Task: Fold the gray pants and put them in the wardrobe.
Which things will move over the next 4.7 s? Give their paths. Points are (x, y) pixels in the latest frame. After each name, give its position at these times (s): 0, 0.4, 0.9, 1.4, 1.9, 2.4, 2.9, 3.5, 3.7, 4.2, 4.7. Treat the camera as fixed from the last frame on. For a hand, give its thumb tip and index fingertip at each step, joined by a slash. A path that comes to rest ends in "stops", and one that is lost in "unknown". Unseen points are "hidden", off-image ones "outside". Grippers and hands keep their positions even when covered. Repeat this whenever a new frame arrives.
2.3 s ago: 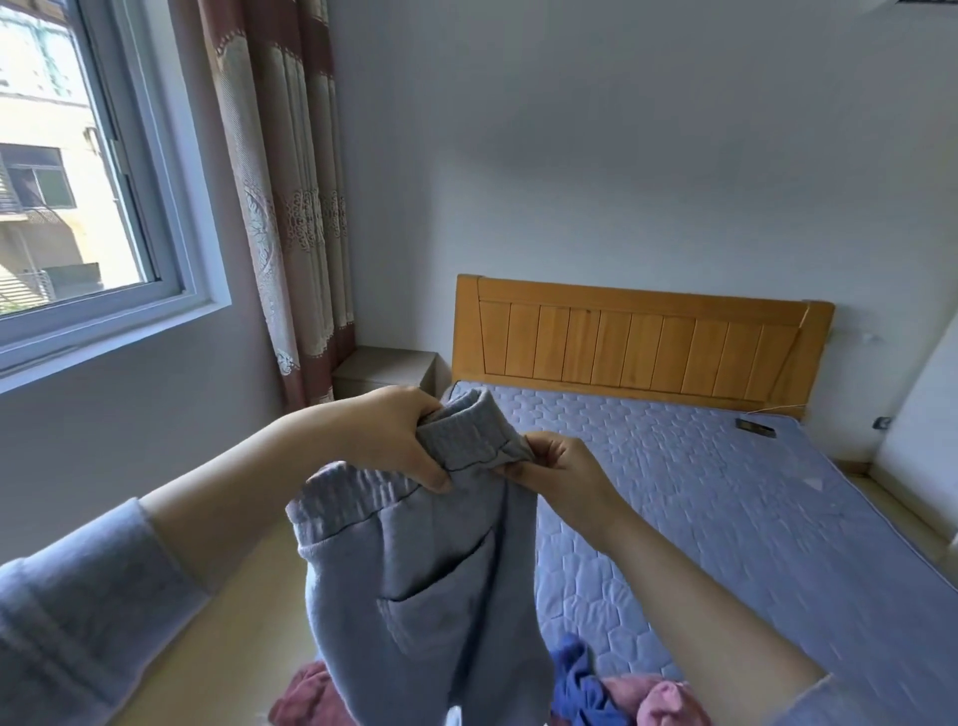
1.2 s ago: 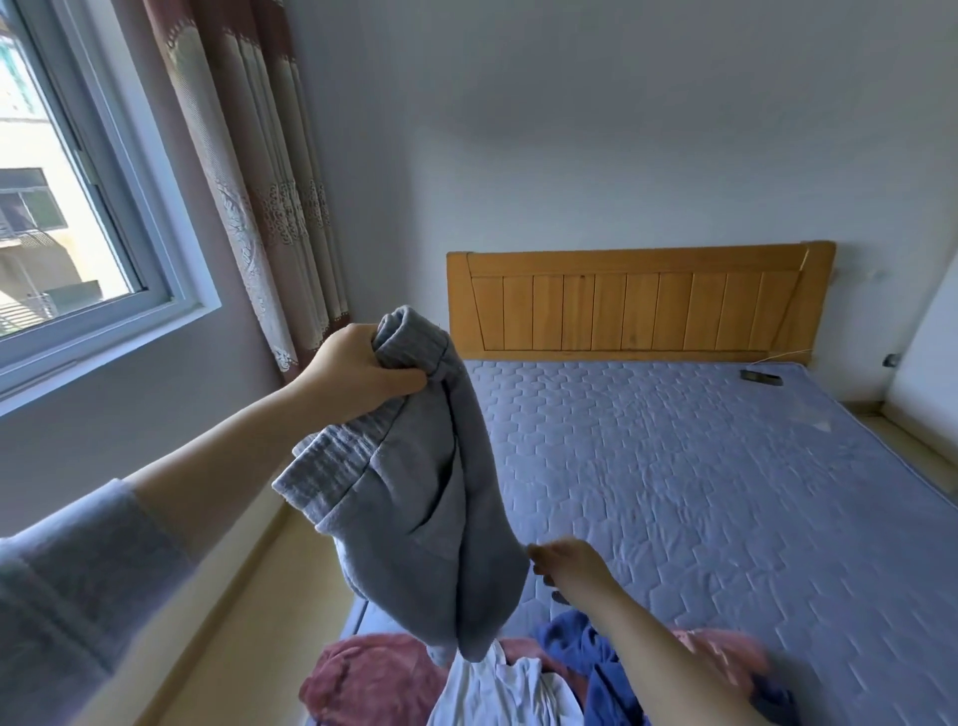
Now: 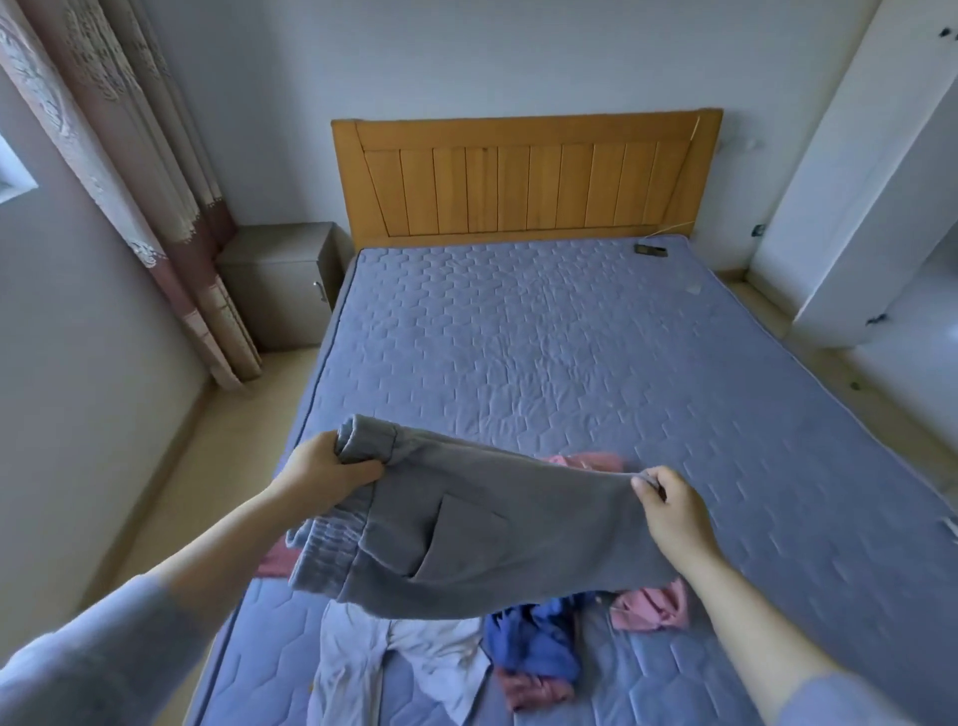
gray pants: (482, 531) outside outside (488, 655) (465, 637) (467, 638) (462, 634) (466, 597) (485, 607) (512, 636) (511, 654)
left hand: (380, 466)/(360, 468) (364, 641)/(350, 648) (395, 696)/(378, 711) (391, 631)/(378, 644) (367, 600)/(353, 612) (387, 598)/(366, 594) (364, 617)/(364, 609) (415, 609)/(423, 571) (457, 618)/(466, 578) (519, 656)/(526, 635) (465, 631)/(463, 623)
right hand: (637, 482)/(635, 491) (648, 643)/(646, 648) (616, 656)/(618, 665) (565, 581)/(568, 587) (522, 554)/(525, 562) (490, 588)/(494, 569) (437, 637)/(450, 624) (473, 633)/(474, 628) (520, 641)/(517, 637) (549, 643)/(540, 641) (535, 653)/(540, 644)

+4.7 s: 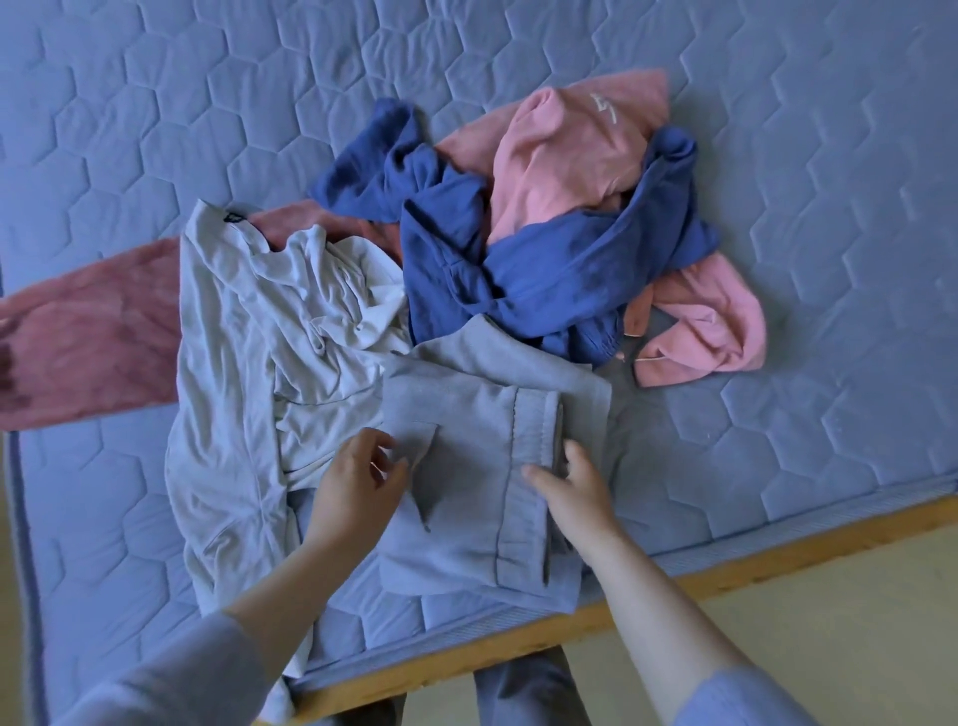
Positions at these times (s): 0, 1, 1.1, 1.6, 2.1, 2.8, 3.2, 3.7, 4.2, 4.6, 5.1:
gray pants: (486, 472) (490, 472) (492, 472) (489, 496) (405, 656) hidden hidden hidden hidden hidden hidden
left hand: (401, 460)/(396, 450) (422, 455)/(404, 477) (425, 454)/(407, 479) (434, 456)/(415, 448) (270, 563)/(231, 552) unknown
right hand: (524, 463)/(531, 448) (527, 500)/(609, 467) (529, 483)/(599, 463) (532, 483)/(578, 457) (514, 593)/(641, 499) unknown

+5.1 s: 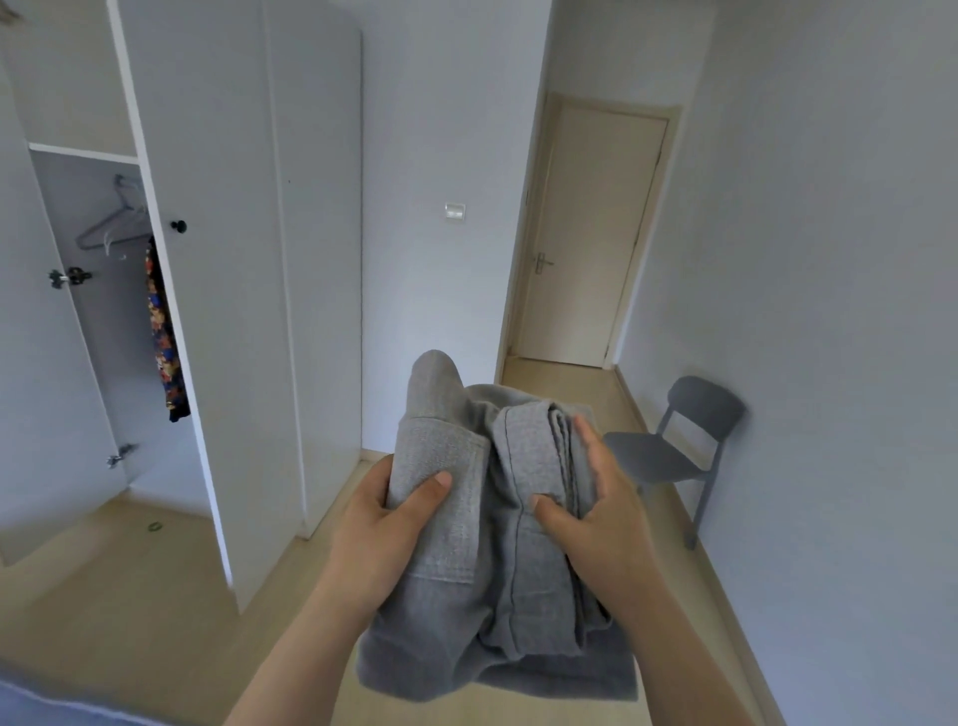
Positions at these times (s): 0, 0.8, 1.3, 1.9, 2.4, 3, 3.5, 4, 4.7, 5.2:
gray pants: (497, 531) (463, 373) (344, 347) (233, 340) (126, 336) outside outside outside (34, 127) (83, 120)
left hand: (442, 469)/(432, 459) (428, 350)/(421, 350) (308, 329)/(299, 328) (191, 325)/(178, 327) (73, 322)/(62, 322) outside outside outside (1, 101)/(0, 97) (53, 96)/(49, 89)
right hand: (533, 496)/(579, 411) (474, 359)/(488, 312) (355, 332)/(358, 289) (234, 328)/(225, 286) (123, 321)/(110, 278) outside outside outside/(6, 176) (45, 112)/(42, 76) (97, 107)/(108, 82)

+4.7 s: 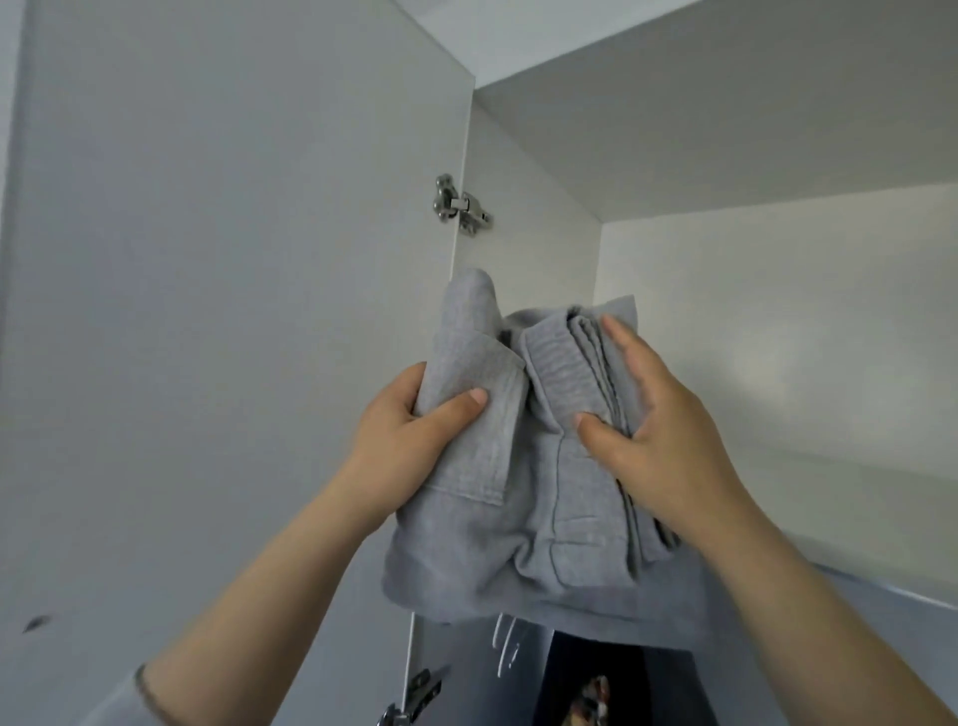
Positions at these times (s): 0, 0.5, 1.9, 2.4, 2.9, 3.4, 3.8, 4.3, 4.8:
gray pants: (539, 464) (566, 393) (574, 419) (586, 415) (588, 414) stops
left hand: (480, 388)/(475, 376) (528, 348)/(516, 335) (568, 419)/(568, 416) (573, 417)/(571, 410) (570, 410)/(568, 414) (576, 408)/(574, 415) (582, 407)/(580, 409) (583, 421)/(582, 413) (640, 448)/(650, 432)
right hand: (573, 412)/(604, 309) (616, 368)/(649, 312) (594, 445)/(593, 415) (597, 436)/(598, 411) (597, 434)/(602, 409) (604, 428)/(608, 406) (606, 420)/(612, 402) (609, 438)/(623, 408) (769, 460)/(765, 437)

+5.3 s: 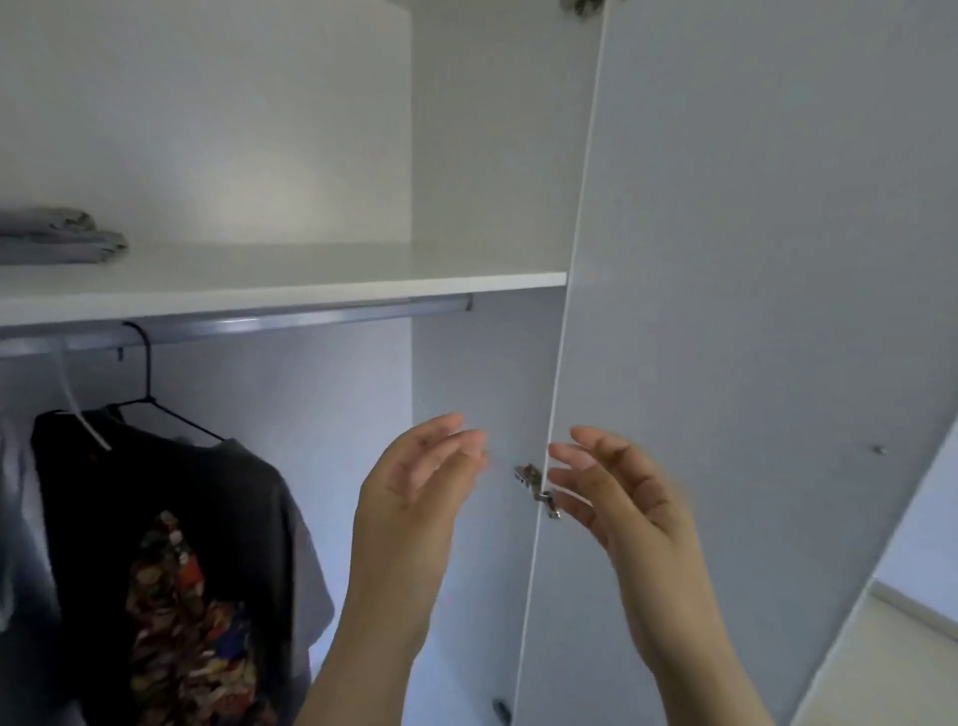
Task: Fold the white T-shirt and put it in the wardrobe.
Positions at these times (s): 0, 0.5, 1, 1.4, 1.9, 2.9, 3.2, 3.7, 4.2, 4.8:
left hand: (483, 450)/(476, 423) outside outside outside outside outside outside outside outside unknown
right hand: (577, 462)/(569, 439) outside outside outside outside outside outside outside outside unknown

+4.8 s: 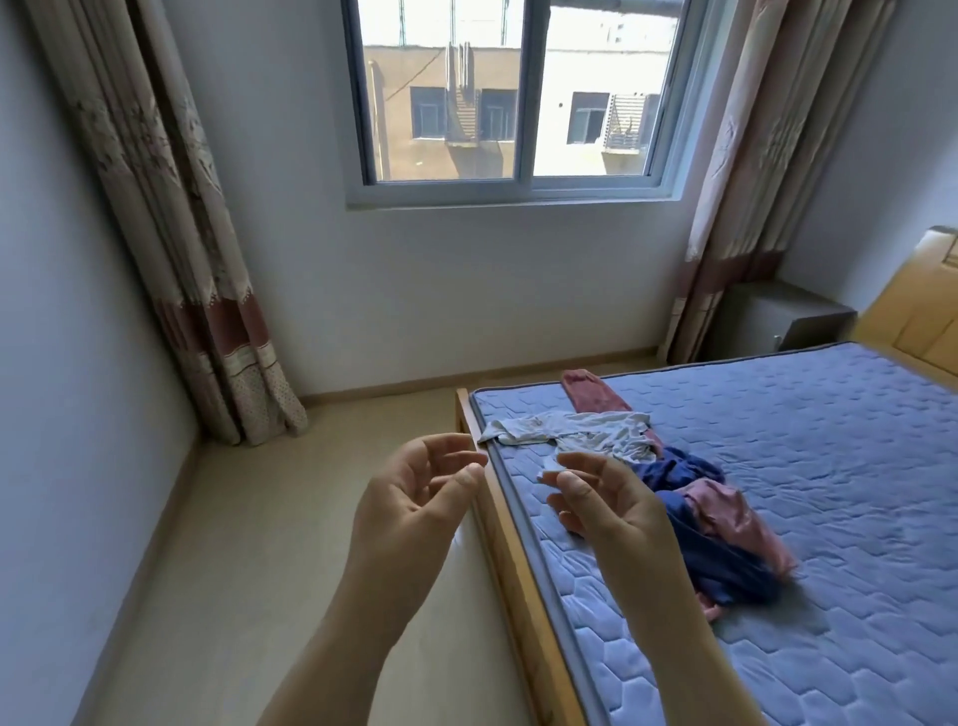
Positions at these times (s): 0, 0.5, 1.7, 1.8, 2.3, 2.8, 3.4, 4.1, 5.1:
white T-shirt: (584, 434) (584, 434) (584, 434) (584, 434) (584, 434) (584, 434) (584, 434) (584, 428) (616, 327)
left hand: (477, 469)/(477, 443) (440, 343)/(442, 329) (478, 315)/(481, 315) (478, 314)/(481, 315) (502, 331)/(504, 332) (515, 354)/(516, 357) (517, 377)/(518, 381) (523, 383)/(523, 386) (581, 291)/(584, 290)
right hand: (560, 477)/(558, 461) (510, 370)/(512, 363) (539, 335)/(539, 333) (532, 336)/(533, 334) (553, 356)/(555, 355) (554, 386)/(552, 384) (540, 425)/(535, 419) (544, 423)/(543, 420) (642, 257)/(640, 266)

